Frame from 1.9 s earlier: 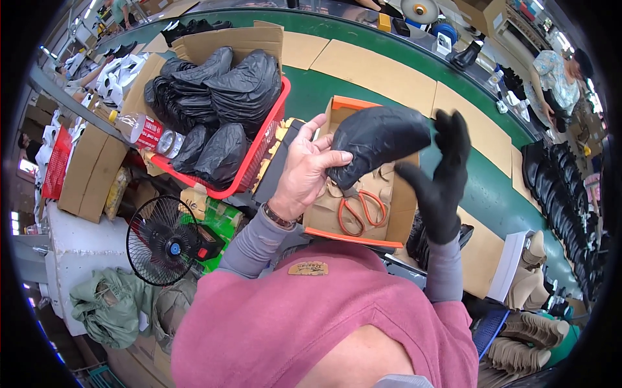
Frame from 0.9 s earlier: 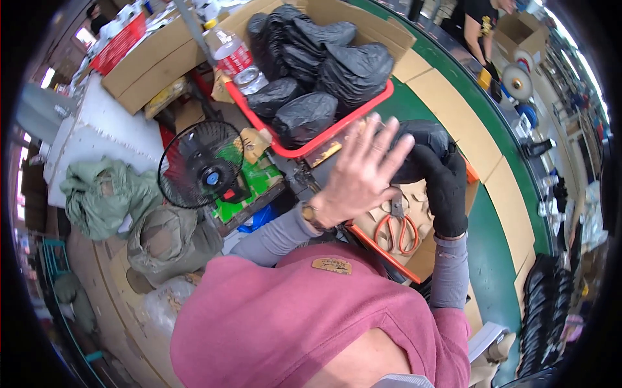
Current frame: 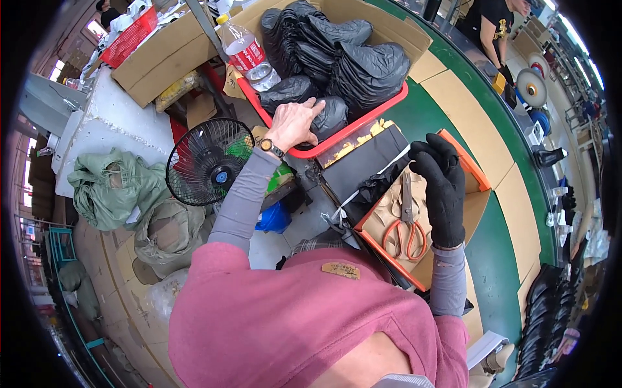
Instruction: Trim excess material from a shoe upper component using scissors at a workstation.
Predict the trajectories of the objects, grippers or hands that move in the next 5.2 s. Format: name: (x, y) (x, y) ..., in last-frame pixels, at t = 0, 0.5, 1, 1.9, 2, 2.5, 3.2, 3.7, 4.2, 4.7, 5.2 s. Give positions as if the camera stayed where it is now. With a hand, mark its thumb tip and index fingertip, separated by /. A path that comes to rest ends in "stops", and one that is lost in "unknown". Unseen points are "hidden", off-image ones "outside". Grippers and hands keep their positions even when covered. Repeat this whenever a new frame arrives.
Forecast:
black shoe upper: hidden hidden hidden hidden hidden (452, 308) (457, 316) (482, 295) (466, 245) (457, 231) (442, 251)
left hand: (312, 142)/(321, 102) (343, 66)/(325, 40) (443, 239)/(462, 220) (321, 126)/(317, 105) (317, 128)/(313, 106) (401, 128)/(415, 97) (436, 184)/(463, 161) (468, 269)/(505, 260) (465, 235)/(475, 226) (433, 204)/(457, 196) (426, 206)/(443, 215)
right hand: (423, 157)/(427, 138) (513, 248)/(519, 236) (461, 310)/(453, 313) (461, 311)/(464, 314) (461, 312)/(463, 317) (438, 310)/(445, 307) (443, 316)/(454, 318) (481, 314)/(491, 305) (467, 253)/(480, 251) (494, 264)/(515, 252) (476, 251)/(483, 240)

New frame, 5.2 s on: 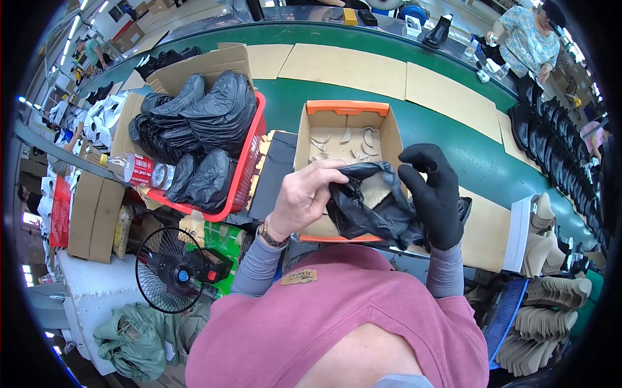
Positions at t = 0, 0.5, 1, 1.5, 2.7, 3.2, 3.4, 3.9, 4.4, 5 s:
black shoe upper: (371, 202) (365, 201) (380, 212) (379, 220) (302, 168) (298, 173) (291, 179) (315, 183) (324, 188) (325, 190)
orange-handled scissors: (349, 206) (349, 206) (349, 206) (349, 206) (349, 206) (354, 197) (356, 185) (405, 209) (389, 213) (388, 210)
left hand: (324, 180)/(341, 175) (359, 190)/(337, 175) (357, 199)/(367, 176) (367, 206)/(359, 185) (285, 172)/(277, 147) (285, 180)/(280, 156) (283, 183)/(279, 165) (302, 179)/(303, 160) (303, 183)/(312, 161) (302, 188)/(311, 163)
right hand: (403, 174)/(404, 158) (387, 187)/(386, 183) (394, 172)/(387, 172) (390, 176)/(384, 169) (351, 205)/(354, 194) (355, 202)/(359, 182) (362, 216)/(358, 211) (446, 214)/(412, 232) (409, 241)/(400, 230) (406, 239)/(398, 223)

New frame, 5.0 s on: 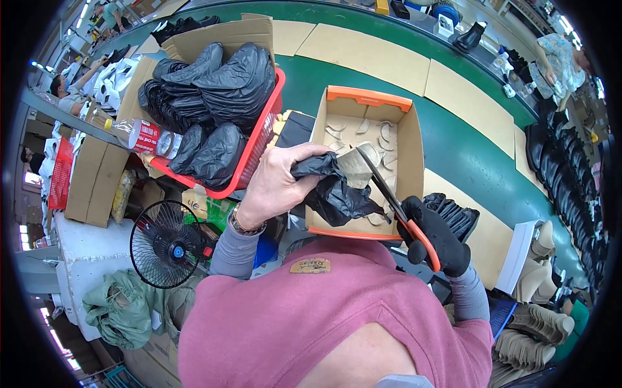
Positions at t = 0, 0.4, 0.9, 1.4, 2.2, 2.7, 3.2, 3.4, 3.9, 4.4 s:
black shoe upper: (340, 184) (341, 182) (339, 187) (336, 189) (339, 197) (335, 195) (340, 202) stops
orange-handled scissors: (401, 214) (399, 209) (398, 213) (396, 215) (390, 216) (392, 218) (389, 215) (386, 211) (384, 207) (383, 204)
left hand: (316, 178)/(329, 153) (315, 176)/(330, 153) (316, 179)/(330, 156) (314, 180)/(329, 155) (318, 188)/(340, 162) (317, 185)/(335, 160) (321, 191)/(340, 165) (320, 193)/(339, 168) (326, 197)/(334, 186) (327, 199)/(338, 186)
right hand: (417, 251)/(408, 228) (412, 245)/(408, 224) (383, 246)/(406, 222) (386, 246)/(404, 225) (381, 262)/(394, 228) (373, 248)/(393, 233) (382, 264)/(390, 222) (376, 255)/(388, 228) (372, 246)/(385, 224) (371, 242)/(383, 221)

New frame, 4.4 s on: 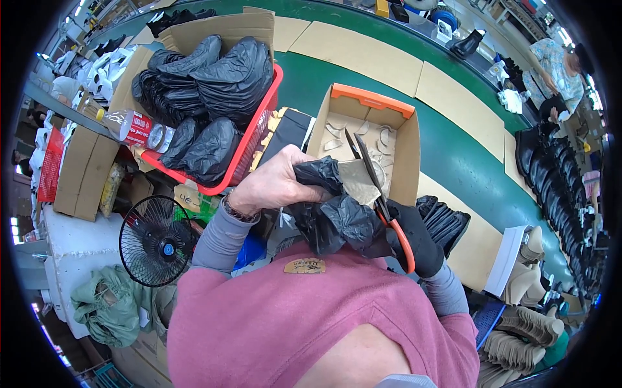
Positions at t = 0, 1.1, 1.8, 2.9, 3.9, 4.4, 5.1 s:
black shoe upper: (338, 205) (358, 193) (374, 146) (358, 163) (317, 125) (278, 134) (210, 149)
orange-handled scissors: (384, 207) (355, 193) stops
left hand: (325, 200)/(337, 187) (346, 185)/(353, 116) (340, 163)/(347, 112) (364, 170)/(369, 120) (295, 150)/(259, 112) (264, 162)/(209, 136) (204, 161)/(189, 159)
right hand: (369, 244)/(379, 222) (370, 175)/(362, 157) (414, 156)/(414, 121) (378, 181)/(378, 146) (349, 130)/(357, 88) (294, 124)/(295, 85) (214, 131)/(212, 111)

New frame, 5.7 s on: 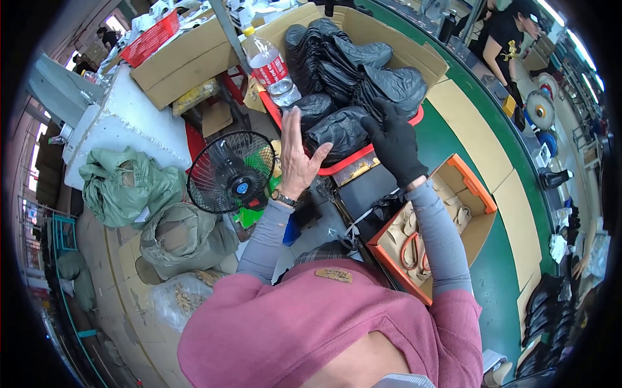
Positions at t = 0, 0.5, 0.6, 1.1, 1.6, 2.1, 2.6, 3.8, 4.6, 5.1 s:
black shoe upper: hidden (455, 331) (455, 331) (455, 331) (457, 336) (482, 296) (474, 236) (461, 240) (453, 248) (448, 262)
left hand: (337, 148)/(300, 110) (326, 149)/(322, 131) (332, 148)/(329, 124) (443, 198)/(464, 182) (463, 256)/(490, 253) (467, 279)/(490, 268) (452, 233)/(471, 211) (435, 213)/(459, 205) (452, 224)/(438, 218) (446, 249)/(457, 226)
right hand: (366, 123)/(377, 104) (374, 174)/(388, 146) (409, 187)/(427, 161) (462, 328)/(467, 333) (447, 338)/(454, 342) (492, 296)/(514, 288) (477, 233)/(486, 225) (455, 264)/(471, 255) (452, 281)/(457, 275) (466, 255)/(472, 246)

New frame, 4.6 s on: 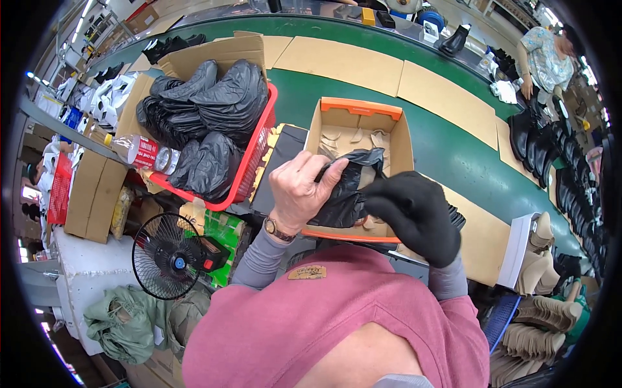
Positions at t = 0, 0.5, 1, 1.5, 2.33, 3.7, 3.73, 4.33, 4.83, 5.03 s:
black shoe upper: (348, 186) (357, 202) (365, 219) (357, 207) (308, 171) (330, 178) (331, 178) (341, 191) stops
orange-handled scissors: (356, 194) (356, 194) (356, 194) (356, 194) (356, 194) (401, 208) stops
left hand: (343, 162)/(326, 168) (357, 188)/(344, 161) (355, 202)/(361, 186) (344, 198)/(334, 181) (307, 178)/(294, 141) (328, 190)/(315, 151) (329, 191)/(316, 152) (336, 198)/(333, 159) stops
right hand: (378, 216)/(380, 205) (383, 177)/(383, 164) (371, 178)/(362, 170) (367, 197)/(360, 180) (351, 238)/(348, 174) (418, 241)/(402, 227) (418, 242)/(403, 227) (397, 256)/(401, 218) (399, 254)/(402, 213) (392, 253)/(403, 214)

